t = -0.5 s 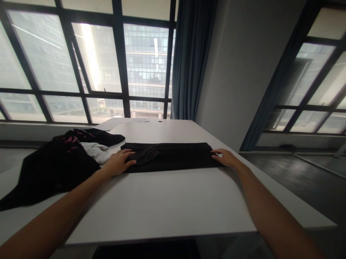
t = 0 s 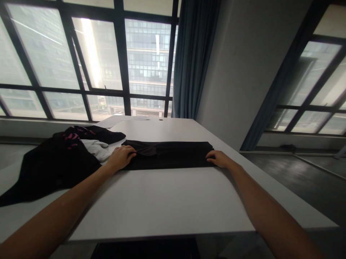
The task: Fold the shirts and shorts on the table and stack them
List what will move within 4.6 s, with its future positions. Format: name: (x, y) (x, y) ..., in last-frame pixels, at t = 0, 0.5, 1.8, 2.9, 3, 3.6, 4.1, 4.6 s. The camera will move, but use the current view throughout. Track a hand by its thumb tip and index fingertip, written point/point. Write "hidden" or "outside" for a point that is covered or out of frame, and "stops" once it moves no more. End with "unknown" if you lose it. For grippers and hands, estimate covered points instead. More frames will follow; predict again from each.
plain black garment: (169, 155) (167, 156) (183, 161) (152, 155) stops
left hand: (136, 154)/(137, 154) (144, 169)/(146, 158) (156, 152)/(151, 148) (129, 166)/(134, 163) (129, 168)/(133, 165) (131, 163)/(130, 164) (140, 172)/(139, 174) (139, 175)/(138, 176)
right hand: (208, 160)/(206, 159) (207, 157)/(206, 155) (208, 159)/(207, 158) (178, 161)/(170, 159) (177, 160)/(170, 160) (175, 156)/(175, 158) (164, 157)/(167, 161) (158, 159)/(161, 162)

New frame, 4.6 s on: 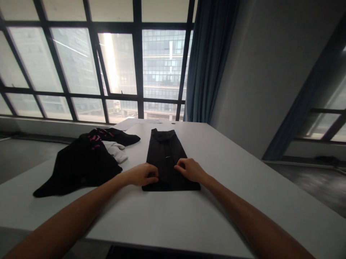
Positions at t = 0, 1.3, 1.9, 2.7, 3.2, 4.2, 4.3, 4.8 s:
plain black garment: (168, 161) (177, 175) (176, 176) (170, 170) (167, 166) (172, 162) stops
left hand: (157, 181)/(156, 181) (157, 178)/(160, 170) (155, 184)/(157, 171) (156, 186)/(157, 172) (156, 184)/(157, 173) (154, 173)/(159, 168) (155, 176)/(159, 170) (150, 177)/(157, 173)
right hand: (176, 165)/(178, 168) (182, 165)/(182, 165) (174, 157)/(173, 154) (161, 134)/(163, 137) (158, 139)/(160, 138) (173, 153)/(175, 150) (182, 160)/(180, 156) (201, 172)/(191, 168)

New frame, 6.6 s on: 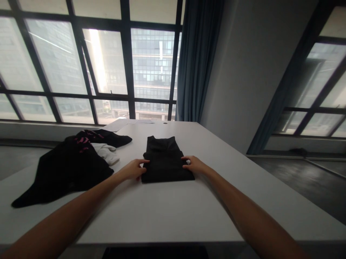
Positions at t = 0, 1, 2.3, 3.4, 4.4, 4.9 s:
plain black garment: (165, 160) (166, 161) (162, 162) (163, 167) (214, 154) (229, 155)
left hand: (145, 171)/(149, 163) (152, 163)/(151, 154) (144, 169)/(149, 170) (158, 181)/(162, 167) (158, 178)/(157, 168) (154, 173)/(155, 165)
right hand: (183, 167)/(180, 159) (183, 157)/(182, 152) (187, 163)/(181, 163) (170, 170)/(169, 161) (208, 155)/(212, 153) unknown

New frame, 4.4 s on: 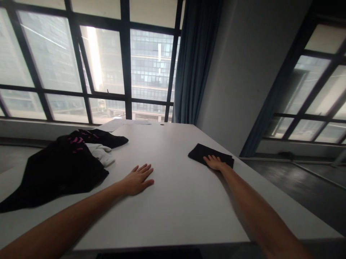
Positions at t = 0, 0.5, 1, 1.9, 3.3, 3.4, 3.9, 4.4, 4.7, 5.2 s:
plain black garment: (210, 157) (224, 158) (244, 159) stops
black shirt with pink lettering: (62, 166) (62, 166) (105, 163) (165, 157) (167, 171) (167, 171) (172, 173) (177, 169) (181, 172) (196, 158)

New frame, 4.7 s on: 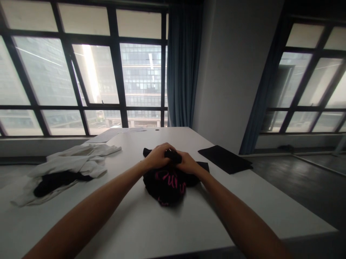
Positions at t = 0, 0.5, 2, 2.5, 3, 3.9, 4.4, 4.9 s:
black shirt with pink lettering: (167, 178) (185, 161) (144, 192) (151, 151) (152, 151) (149, 148) (149, 140) (147, 158)
left hand: (169, 158)/(174, 148) (153, 166)/(153, 160) (88, 169)/(87, 176) (124, 149)/(123, 146) (115, 147)/(113, 149) (118, 154)/(121, 154) (106, 132)/(109, 131) (113, 165)/(116, 161)
right hand: (172, 164)/(170, 156) (211, 144)/(209, 143) (198, 155)/(194, 154) (182, 145)/(184, 143) (189, 155)/(192, 153) unknown

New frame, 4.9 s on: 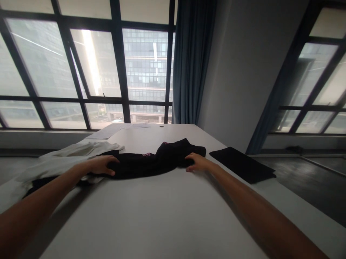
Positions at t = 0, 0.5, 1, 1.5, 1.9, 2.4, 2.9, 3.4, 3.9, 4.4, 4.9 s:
black shirt with pink lettering: (154, 161) (169, 169) (153, 123) (158, 176) (157, 183) (159, 185) (156, 186) (157, 175) (157, 167) (158, 172) (157, 168)
left hand: (115, 170)/(119, 164) (108, 160)/(109, 159) (96, 85)/(95, 88) (92, 189)/(99, 180) (124, 180)/(126, 169) (127, 161)/(125, 157) (121, 163)/(122, 160) (114, 143)/(113, 144) (128, 126)/(126, 120) (135, 155)/(127, 150) (134, 152)/(128, 147)
right hand: (187, 167)/(185, 159) (203, 144)/(201, 149) (217, 92)/(215, 84) (214, 182)/(210, 176) (203, 172)/(199, 159) (195, 154)/(199, 153) (196, 165)/(196, 164) (199, 148)/(202, 145) (192, 128)/(194, 120) (181, 155)/(186, 150) (185, 151)/(188, 147)

